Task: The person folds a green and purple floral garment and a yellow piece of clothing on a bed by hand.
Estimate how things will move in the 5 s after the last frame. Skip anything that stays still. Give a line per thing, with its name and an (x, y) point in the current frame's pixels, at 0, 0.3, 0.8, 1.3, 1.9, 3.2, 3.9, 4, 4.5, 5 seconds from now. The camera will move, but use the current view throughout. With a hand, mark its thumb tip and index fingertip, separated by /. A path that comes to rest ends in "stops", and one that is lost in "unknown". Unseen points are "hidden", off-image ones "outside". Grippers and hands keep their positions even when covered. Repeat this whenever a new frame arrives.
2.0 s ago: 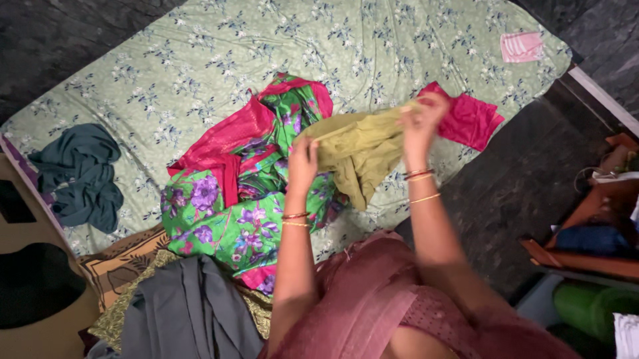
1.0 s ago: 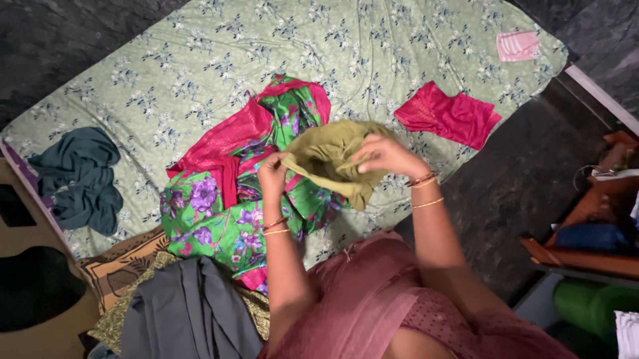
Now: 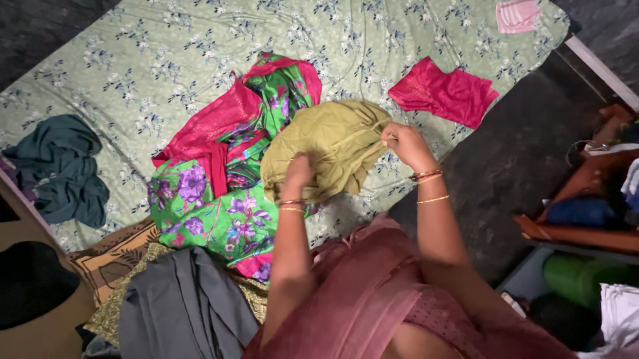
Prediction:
olive-yellow garment: (327, 145) (326, 141) (331, 147) (341, 149) (341, 147) (350, 133) (355, 128) (354, 128) (343, 139) (352, 150)
left hand: (310, 164)/(310, 158) (347, 157)/(346, 138) (364, 141)/(360, 139) (348, 133)/(346, 138) (340, 121)/(337, 122) (262, 145)/(255, 143) (265, 136)/(265, 127) (261, 133)/(263, 126) (228, 112)/(214, 112) (342, 120)/(337, 97)
right hand: (385, 142)/(386, 137) (398, 140)/(403, 134) (402, 136)/(408, 131) (387, 137)/(395, 135) (395, 142)/(400, 138) (431, 67)/(432, 65) (440, 79)/(450, 69) (443, 78)/(451, 67) (398, 136)/(391, 134) (359, 129)/(355, 126)

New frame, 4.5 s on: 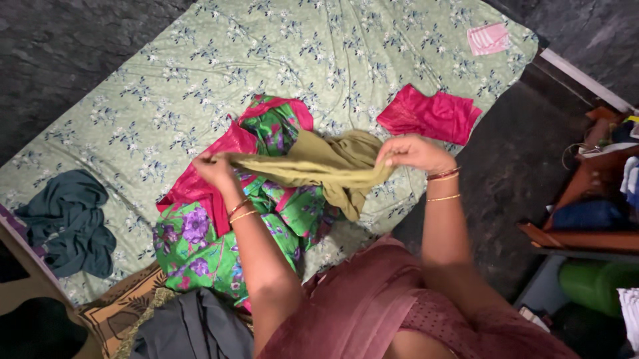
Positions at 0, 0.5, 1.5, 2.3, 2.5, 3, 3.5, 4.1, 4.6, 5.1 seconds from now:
olive-yellow garment: (334, 168) (343, 179) (325, 174) (329, 169) (334, 167) (347, 162) (376, 151) (638, 148) (621, 184) (584, 174)
left hand: (223, 151)/(209, 153) (330, 151)/(322, 130) (270, 172)/(268, 170) (298, 185)/(299, 177) (303, 189)/(307, 181) (307, 185)/(315, 173) (337, 148)/(347, 132) (610, 155)/(616, 136) (572, 155)/(588, 133) (555, 155)/(572, 137)
right hand: (386, 161)/(378, 160) (346, 159)/(342, 157) (333, 160)/(329, 157) (339, 155)/(336, 151) (349, 144)/(345, 139) (367, 131)/(366, 122) (415, 110)/(422, 102) outside outside outside

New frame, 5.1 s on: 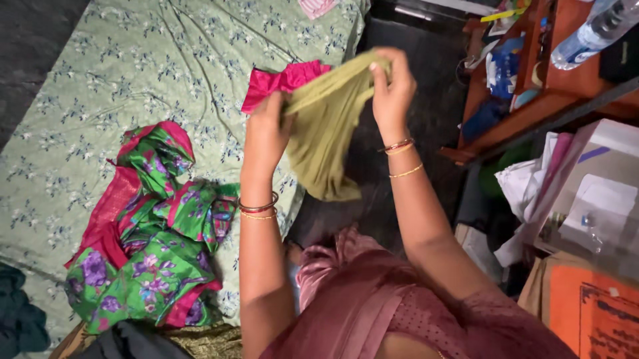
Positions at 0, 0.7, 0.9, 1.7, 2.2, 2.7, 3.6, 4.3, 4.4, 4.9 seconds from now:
olive-yellow garment: (326, 122) (321, 117) (324, 122) (342, 140) (338, 146) (354, 110) (374, 128) (365, 116) (362, 117) (340, 112)
left hand: (291, 117)/(286, 99) (264, 104)/(259, 78) (278, 113)/(278, 89) (334, 98)/(321, 79) (336, 89)/(325, 79) (351, 85)/(332, 53) (347, 115)/(329, 83) (343, 123)/(325, 94) (341, 124)/(325, 96) (309, 123)/(292, 97)
right hand: (375, 65)/(380, 55) (353, 82)/(361, 74) (368, 69)/(371, 61) (361, 95)/(367, 83) (337, 134)/(352, 85) (370, 85)/(377, 66) (379, 89)/(386, 83) (384, 87)/(384, 82) (382, 82)/(380, 77) (346, 66)/(351, 55)

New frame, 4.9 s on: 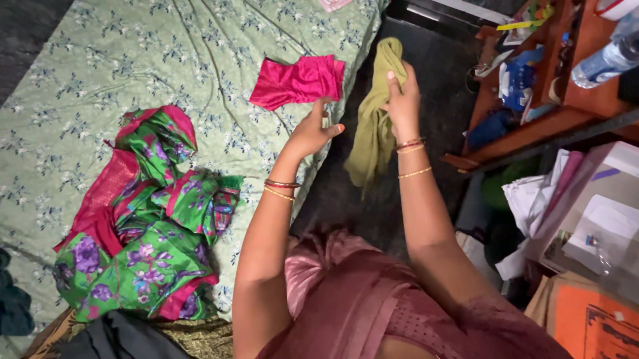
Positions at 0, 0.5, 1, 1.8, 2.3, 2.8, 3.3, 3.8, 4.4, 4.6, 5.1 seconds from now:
olive-yellow garment: (375, 118) (276, 95) (232, 87) stops
green and purple floral saree with pink border: (148, 219) (148, 219) (148, 219) (163, 202) (159, 202) (166, 200) (161, 206) (152, 210) (150, 190) (145, 177) (153, 163)
left hand: (343, 127)/(327, 98) (225, 129)/(203, 111) (200, 189)/(182, 187) (204, 217)/(197, 219) (201, 209)/(194, 216) (215, 204)/(212, 203) (168, 213)/(168, 212) (142, 261)/(119, 281) (192, 179)/(185, 177) (197, 163)/(183, 156) (213, 147)/(200, 140)
right hand: (390, 72)/(395, 61) (208, 77)/(213, 48) (209, 168)/(207, 153) (229, 184)/(220, 181) (240, 146)/(243, 147) (254, 145)/(247, 135) (236, 182)/(221, 168) (233, 181)/(229, 178) (205, 157)/(204, 154) (200, 143)/(198, 139) (212, 126)/(207, 121)

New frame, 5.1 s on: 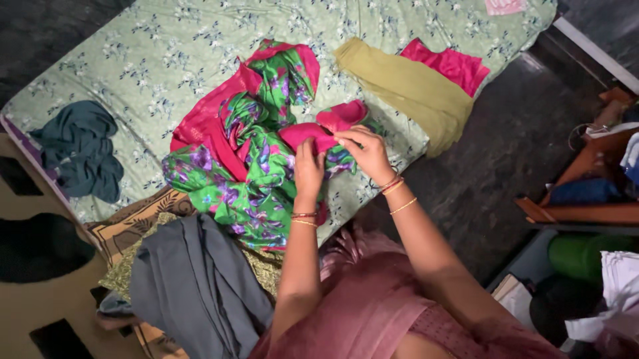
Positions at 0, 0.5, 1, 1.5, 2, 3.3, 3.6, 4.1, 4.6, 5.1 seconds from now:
green and purple floral saree with pink border: (260, 148) (268, 153) (270, 154) (268, 155) (297, 155) (311, 150) (308, 150) (296, 155) (283, 156) (282, 153)
left hand: (322, 153)/(312, 140) (338, 139)/(336, 137) (349, 137)/(343, 141) (336, 138)/(336, 139) (186, 131)/(194, 135) (279, 112)/(282, 102) (236, 106)/(236, 92) (176, 120)/(164, 109) (369, 127)/(380, 116) (343, 135)/(345, 129)
right hand: (341, 141)/(338, 134) (368, 133)/(369, 123) (350, 140)/(346, 128) (342, 137)/(339, 131) (408, 122)/(405, 117) (456, 72)/(457, 73) (408, 107)/(417, 101) (430, 123)/(424, 113) (379, 141)/(368, 104) (422, 115)/(427, 93)

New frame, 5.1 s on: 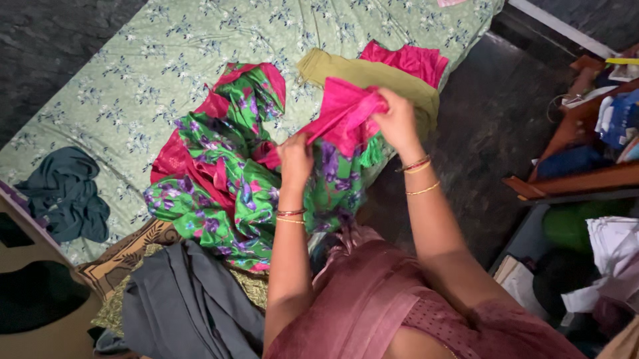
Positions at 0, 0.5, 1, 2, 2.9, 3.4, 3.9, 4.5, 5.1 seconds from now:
green and purple floral saree with pink border: (250, 172) (254, 171) (252, 167) (256, 168) (252, 147) (242, 145) (258, 155) (276, 182) (289, 189)
left hand: (308, 144)/(308, 137) (308, 132)/(305, 126) (359, 125)/(347, 122) (335, 139)/(333, 133) (354, 111)/(355, 104) (316, 116)/(313, 114) (301, 126)/(300, 121) (429, 158)/(432, 150) (428, 176)/(436, 168)
right hand: (375, 112)/(375, 90) (425, 95)/(424, 80) (362, 127)/(357, 119) (413, 113)/(406, 99) (366, 115)/(366, 93) (397, 124)/(391, 109) (470, 129)/(470, 116) (444, 170)/(452, 154) (461, 177)/(463, 164)

